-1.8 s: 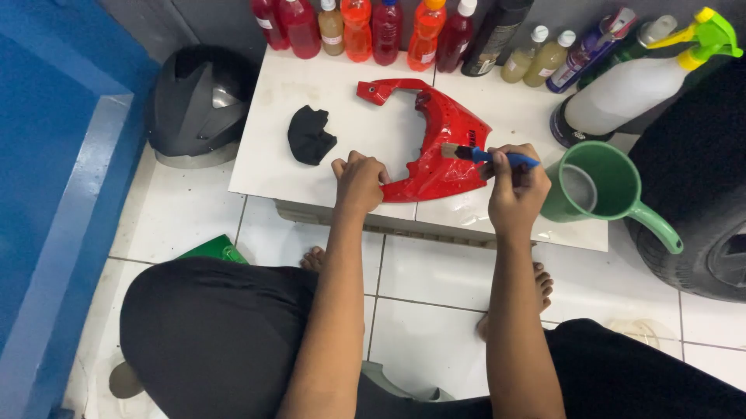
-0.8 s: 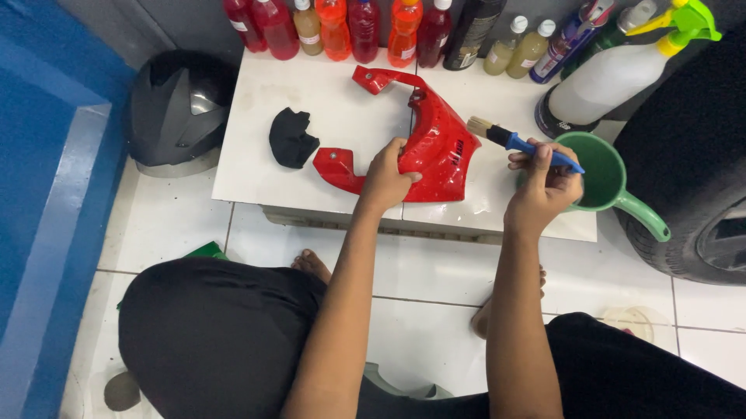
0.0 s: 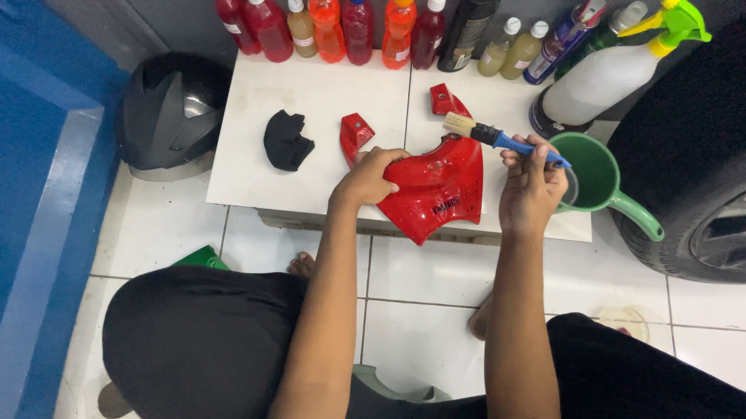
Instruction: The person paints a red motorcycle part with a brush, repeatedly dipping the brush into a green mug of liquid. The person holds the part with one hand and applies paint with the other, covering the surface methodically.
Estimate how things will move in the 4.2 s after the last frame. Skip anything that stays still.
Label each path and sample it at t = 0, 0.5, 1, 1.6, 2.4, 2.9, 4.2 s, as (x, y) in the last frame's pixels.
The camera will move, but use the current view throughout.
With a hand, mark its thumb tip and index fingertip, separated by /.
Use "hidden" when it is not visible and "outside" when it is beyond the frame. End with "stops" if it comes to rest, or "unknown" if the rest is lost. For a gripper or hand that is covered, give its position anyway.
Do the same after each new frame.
red Yamaha motorcycle fairing: (428, 183) (431, 181) (435, 181) (435, 186) (433, 171) (448, 175) (448, 175)
blue-handled paintbrush: (506, 141) (474, 144) (486, 144) (493, 141) (488, 140) (622, 152) (598, 196)
left hand: (398, 190)/(408, 159) (410, 188)/(421, 151) (408, 177)/(417, 140) (407, 166)/(385, 164) (395, 161)/(363, 136) (457, 156)/(459, 124) (571, 242)/(562, 182)
right hand: (541, 144)/(532, 140) (516, 155)/(500, 150) (523, 160)/(507, 152) (528, 153)/(512, 144) (523, 143)/(506, 139) (673, 163)/(646, 159) (624, 188)/(615, 193)

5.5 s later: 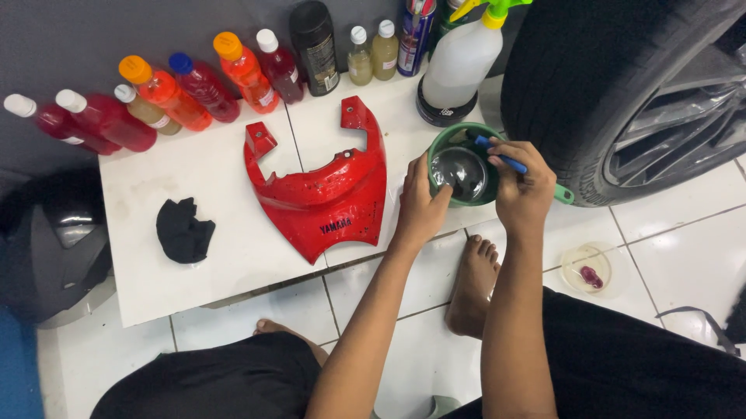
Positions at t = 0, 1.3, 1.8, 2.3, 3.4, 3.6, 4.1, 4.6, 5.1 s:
red Yamaha motorcycle fairing: (322, 196) (322, 196) (316, 186) (314, 186) (313, 183) (312, 183) (309, 182) (308, 180) (303, 179)
blue-handled paintbrush: (487, 145) (494, 140) (364, 154) (358, 148) (381, 146) (365, 152) (376, 152) (373, 152) (342, 161)
left hand: (445, 189)/(434, 149) (453, 183)/(419, 146) (328, 192)/(294, 150) (319, 195)/(279, 158) (316, 186)/(274, 155) (316, 187)/(273, 156) (314, 184)/(272, 155) (307, 178)/(270, 152) (299, 180)/(243, 166)
right hand: (492, 150)/(488, 153) (525, 130)/(521, 134) (380, 144)/(383, 144) (367, 145)/(369, 145) (393, 141)/(393, 141) (371, 149)/(372, 151) (386, 147)/(385, 149) (387, 144)/(389, 145) (355, 153)/(355, 154)

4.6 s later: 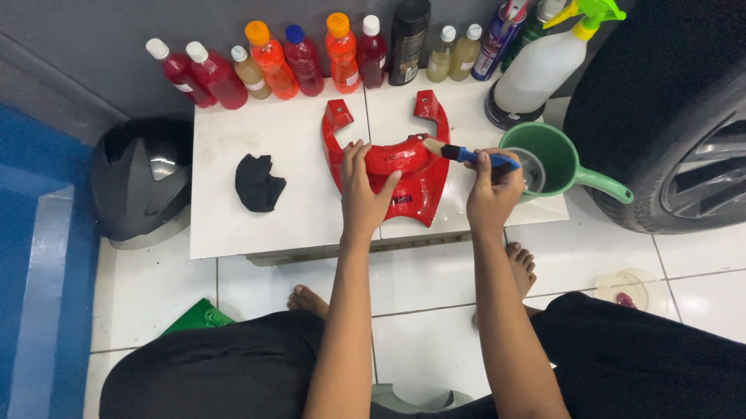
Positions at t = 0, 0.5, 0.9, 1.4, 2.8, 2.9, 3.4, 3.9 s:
red Yamaha motorcycle fairing: (394, 173) (388, 172) (387, 173) (385, 172) (374, 176) stops
blue-handled paintbrush: (469, 156) (442, 159) (441, 163) (452, 157) (393, 166) (374, 171) (379, 166) (388, 160)
left hand: (400, 171)/(370, 142) (391, 171)/(341, 152) (389, 174)/(340, 154) (393, 193)/(329, 161) (385, 194)/(323, 171) stops
right hand: (484, 150)/(484, 151) (457, 153)/(456, 154) (449, 159)/(449, 160) (464, 151)/(465, 154) (399, 163)/(395, 167) (384, 169)/(380, 172) (383, 166)/(380, 167) (391, 158)/(387, 160)

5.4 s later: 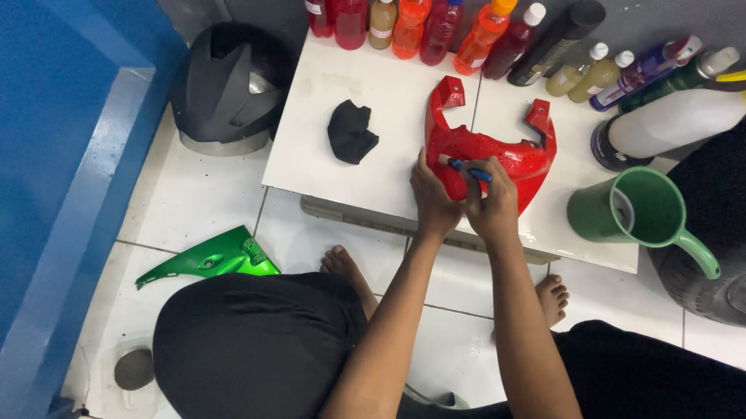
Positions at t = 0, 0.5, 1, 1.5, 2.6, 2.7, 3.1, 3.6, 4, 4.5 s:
blue-handled paintbrush: (464, 168) (461, 172) (465, 163) (480, 151) (513, 153) (502, 157) (492, 168) (482, 180) (522, 164) (564, 158)
right hand: (464, 169)/(463, 170) (460, 175)/(458, 176) (468, 173)/(460, 175) (483, 156)/(477, 155) (515, 157)/(513, 157) (502, 164)/(498, 166) (494, 173)/(491, 172) (481, 185)/(478, 185) (526, 169)/(525, 169) (568, 154)/(568, 158)

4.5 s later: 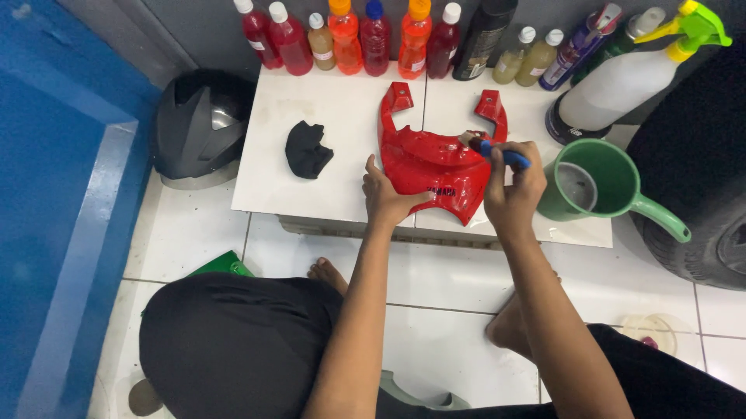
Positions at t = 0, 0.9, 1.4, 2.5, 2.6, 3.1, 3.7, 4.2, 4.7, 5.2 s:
red Yamaha motorcycle fairing: (436, 163) (438, 165) (437, 166) (437, 165) (437, 164) (437, 164) (438, 166) (434, 165) (420, 158) (414, 158)
blue-handled paintbrush: (494, 150) (518, 158) (510, 162) (503, 168) (510, 169) (511, 165) (495, 170) (466, 176) (421, 191) (400, 182)
left hand: (432, 198)/(372, 155) (425, 198)/(433, 139) (424, 198)/(432, 139) (423, 199)/(430, 139) (421, 199)/(430, 140) (421, 198)/(430, 140) (424, 195)/(383, 134) (420, 194)/(372, 167) (408, 188)/(364, 168) (404, 197)/(370, 194)
right hand: (497, 146)/(498, 149) (530, 155)/(527, 157) (526, 161)/(521, 163) (516, 169)/(512, 170) (519, 170)/(515, 171) (521, 166)/(517, 167) (498, 171)/(494, 173) (466, 186)/(465, 188) (421, 201)/(420, 200) (404, 191)/(399, 190)

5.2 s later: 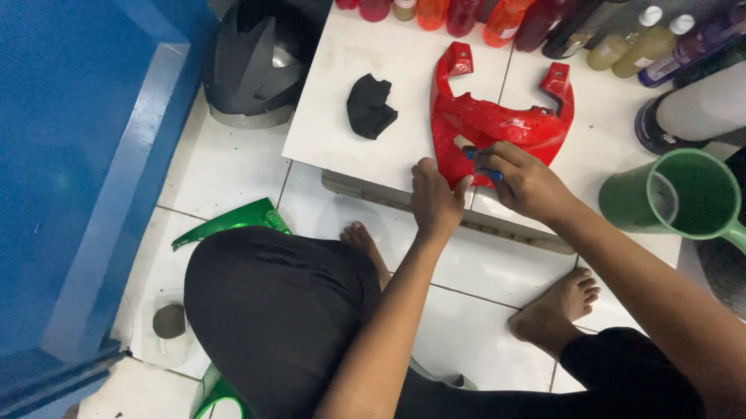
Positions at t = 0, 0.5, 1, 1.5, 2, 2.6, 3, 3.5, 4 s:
red Yamaha motorcycle fairing: (492, 134) (488, 134) (486, 135) (477, 132) (476, 134) (475, 132) (475, 131) (477, 137) (483, 140)
blue-handled paintbrush: (479, 158) (466, 157) (472, 140) (482, 134) (477, 141) (483, 137) (475, 161) (513, 132) (554, 131)
left hand: (471, 174)/(433, 165) (495, 189)/(498, 199) (490, 180)/(487, 184) (474, 175)/(475, 180) (478, 180)/(485, 190) (476, 175)/(483, 186) (475, 176)/(482, 183) (475, 178)/(484, 186) (488, 182)/(495, 189)
right hand: (481, 169)/(476, 166) (470, 166)/(465, 160) (473, 147)/(470, 143) (484, 134)/(483, 130) (477, 141)/(476, 138) (492, 143)/(487, 143) (478, 161)/(478, 155) (521, 127)/(521, 126) (571, 123)/(571, 126)

